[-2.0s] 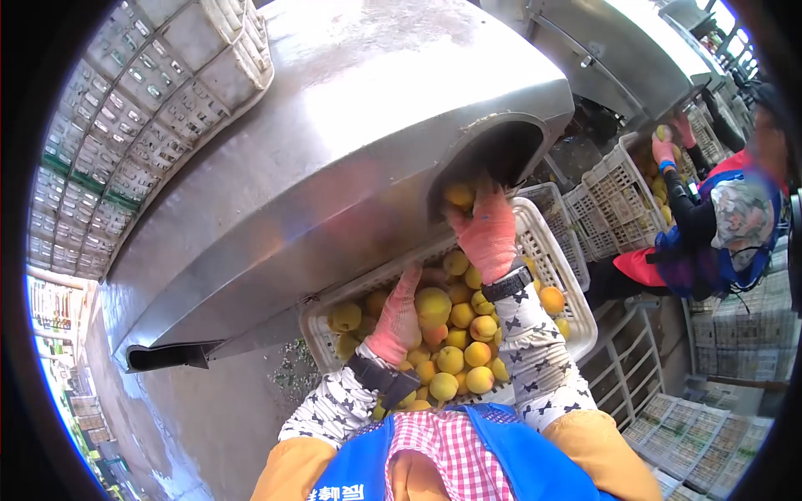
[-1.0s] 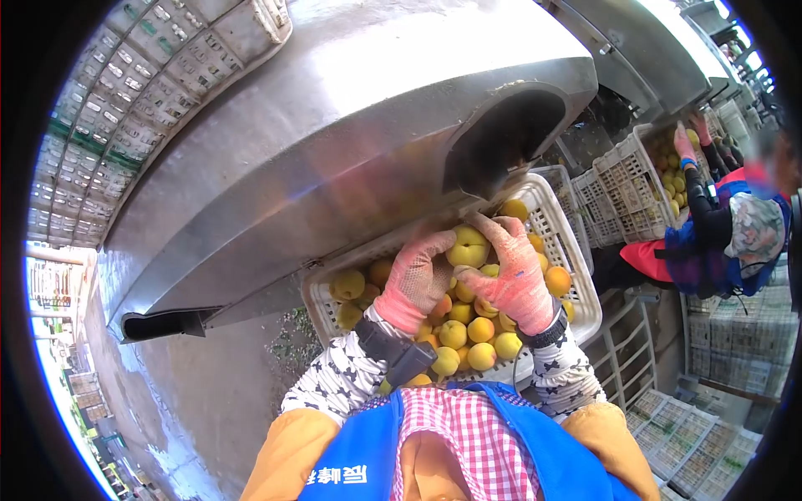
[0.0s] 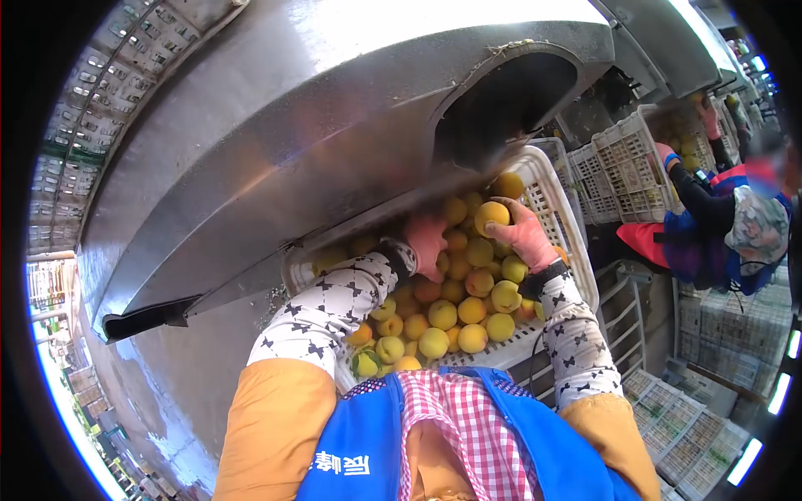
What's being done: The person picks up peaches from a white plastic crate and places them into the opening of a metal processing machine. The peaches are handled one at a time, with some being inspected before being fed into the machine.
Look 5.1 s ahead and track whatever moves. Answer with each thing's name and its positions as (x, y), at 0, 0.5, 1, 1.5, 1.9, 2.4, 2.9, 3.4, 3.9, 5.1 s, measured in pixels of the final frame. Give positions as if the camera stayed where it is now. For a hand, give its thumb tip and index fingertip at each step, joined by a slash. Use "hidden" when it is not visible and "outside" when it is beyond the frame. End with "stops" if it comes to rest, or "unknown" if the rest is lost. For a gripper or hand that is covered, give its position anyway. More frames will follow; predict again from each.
yellow peach: (491, 218) (475, 241) (477, 150) hidden hidden hidden hidden hidden hidden hidden
orange peach: hidden (431, 240) (434, 247) (425, 238) (466, 232) hidden hidden hidden hidden hidden
orange peach: hidden (399, 216) (404, 224) (380, 217) (405, 222) (416, 204) (469, 216) (479, 221) (473, 216) hidden
left hand: (436, 278)/(435, 247) (368, 223)/(419, 201) (367, 230)/(413, 209) (343, 223)/(401, 201) (358, 222)/(420, 203) (388, 211)/(417, 194) (440, 221)/(451, 195) (452, 213)/(477, 192) (460, 230)/(468, 177) (389, 284)/(396, 249)
right hand: (486, 231)/(492, 203) (481, 268)/(480, 198) (459, 165)/(502, 110) (459, 202)/(495, 139) (477, 236)/(485, 197) (455, 123)/(477, 95) (462, 242)/(488, 180) (471, 254)/(487, 184) (466, 239)/(495, 175) (484, 239)/(496, 176)

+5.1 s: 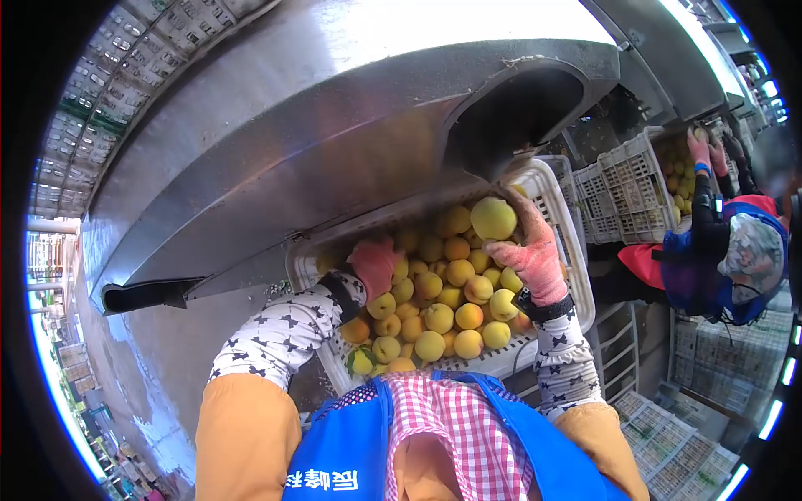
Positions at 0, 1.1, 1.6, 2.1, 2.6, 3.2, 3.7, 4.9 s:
yellow peach: hidden (442, 211) (452, 215) (493, 216) hidden hidden hidden hidden
yellow peach: hidden (441, 266) (435, 265) (447, 260) (431, 243) (485, 189) hidden hidden
left hand: (390, 285)/(400, 251) (430, 209)/(461, 201) (447, 213)/(454, 193) (463, 211)/(474, 193) (423, 215)/(431, 207) (441, 208)/(461, 197) (422, 304)/(432, 268) (442, 233)/(445, 212)
right hand: (487, 243)/(503, 183) (476, 219)/(505, 167) (475, 210)/(491, 141) (483, 241)/(507, 171) (462, 121)/(507, 87) (469, 208)/(504, 155) (491, 181)/(502, 158) (465, 145)/(494, 117)

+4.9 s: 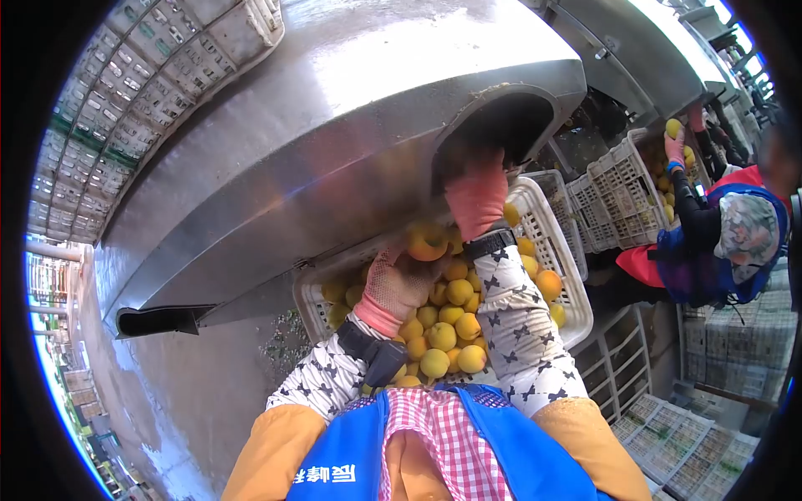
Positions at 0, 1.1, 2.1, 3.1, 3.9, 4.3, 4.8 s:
yellow peach: hidden hidden hidden (498, 283) (471, 181) hidden hidden
yellow peach: hidden hidden hidden hidden hidden (449, 344) (413, 303)
left hand: (436, 254)/(438, 234) (392, 346)/(398, 307) (427, 377)/(436, 350) (433, 361)/(442, 336) (425, 380)/(446, 351) (446, 356)/(455, 324) (360, 240)/(432, 243)
right hand: (452, 170)/(476, 141) (454, 151)/(474, 131) (466, 195)/(504, 154) (503, 289)/(498, 266) (462, 177)/(493, 161) (449, 157)/(472, 139) (448, 269)/(462, 218)

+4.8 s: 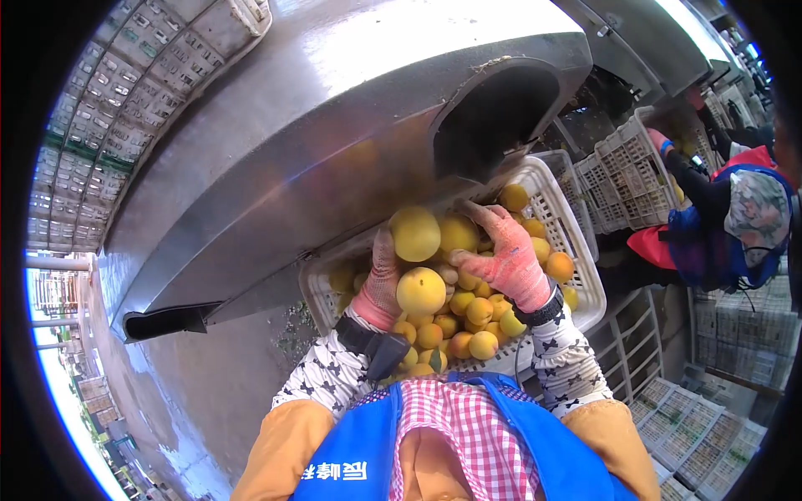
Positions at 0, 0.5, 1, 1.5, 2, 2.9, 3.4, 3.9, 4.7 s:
yellow peach: (456, 235) (487, 180) hidden hidden hidden hidden hidden hidden hidden
yellow peach: (414, 233) (411, 219) (423, 226) (456, 226) (471, 149) hidden hidden hidden hidden
yellow peach: (421, 291) (418, 281) (424, 279) (434, 274) (442, 251) (478, 162) hidden hidden hidden
yellow peach: hidden hidden hidden hidden hidden hidden (505, 222) (491, 225) (469, 269)
left hand: (363, 228)/(439, 228) (366, 212)/(446, 213) (387, 212)/(441, 223) (433, 208)/(456, 200) (453, 235)/(443, 203) (429, 221)/(451, 213) (449, 311)/(453, 283) (465, 285)/(465, 274) (403, 248)/(430, 233)
right hand: (456, 254)/(468, 200) (477, 197)/(493, 156) (454, 153)/(484, 102) (473, 253)/(466, 195) (451, 163)/(482, 127) (463, 175)/(493, 133) (507, 223)/(514, 208) (493, 238)/(500, 217) (478, 289)/(476, 233)

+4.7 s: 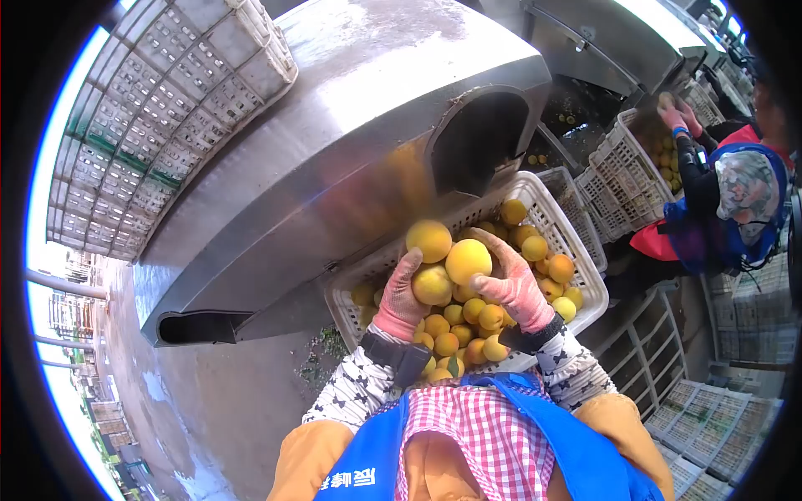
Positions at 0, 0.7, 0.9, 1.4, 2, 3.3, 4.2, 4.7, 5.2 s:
yellow peach: (469, 262) (492, 255) (494, 243) hidden hidden hidden hidden hidden hidden
yellow peach: (429, 240) (443, 239) (440, 232) (415, 255) (474, 222) hidden hidden hidden hidden
yellow peach: (431, 284) (454, 281) (451, 274) (415, 294) (447, 279) (467, 169) hidden hidden hidden
yellow-green peach: hidden hidden hidden hidden hidden hidden (489, 232) (488, 257) (472, 172)
yellow peach: hidden hidden hidden hidden hidden hidden hidden (458, 243) (440, 220)
yellow peach: hidden hidden hidden hidden hidden hidden hidden (456, 283) (449, 260)
left hand: (414, 249)/(436, 238) (423, 243)/(444, 233) (421, 237)/(442, 229) (397, 259)/(419, 255) (442, 240)/(454, 235) (441, 265)/(433, 249) (419, 305)/(432, 285) (440, 230)/(469, 240) (416, 210)/(451, 212)
right hand: (476, 275)/(473, 234) (498, 244)/(481, 229) (485, 258)/(488, 203) (455, 166)/(475, 139) (469, 242)/(477, 188) (456, 180)/(483, 151) (479, 238)/(484, 224) (496, 268)/(492, 226) (458, 179)/(473, 146)

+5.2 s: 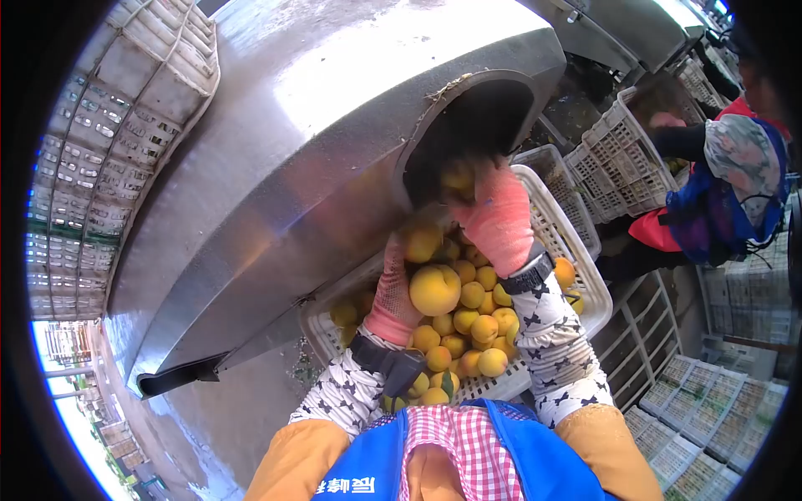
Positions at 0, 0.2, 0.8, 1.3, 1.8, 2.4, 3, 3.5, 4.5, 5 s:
yellow-green peach: (457, 179) (435, 131) hidden hidden hidden hidden hidden hidden hidden hidden
yellow peach: (421, 240) (427, 234) (467, 216) hidden hidden hidden hidden hidden hidden hidden
yellow peach: (435, 289) (435, 293) (439, 275) (425, 275) (454, 200) hidden hidden hidden hidden hidden
yellow peach: hidden hidden hidden hidden hidden (508, 267) (482, 268) (455, 176) hidden hidden
yellow peach: hidden hidden hidden hidden hidden hidden (439, 262) (417, 268) (459, 188) hidden
yellow peach: hidden hidden hidden hidden hidden hidden (450, 298) (429, 303) (442, 255) (429, 265)
left hand: (390, 233)/(433, 227) (407, 239)/(433, 226) (437, 242)/(439, 219) (404, 248)/(417, 238) (455, 258)/(440, 233) (478, 345)/(485, 309) (433, 270)/(464, 261) (404, 269)/(435, 263) (461, 266)/(440, 224) (433, 268)/(434, 247)
right hand: (441, 189)/(458, 145) (439, 179)/(459, 132) (458, 240)/(467, 184) (431, 214)/(469, 152) (440, 225)/(468, 167) (514, 271)/(502, 251) (485, 277)/(486, 232) (436, 189)/(463, 154) (442, 207)/(468, 161) (441, 246)/(465, 184)

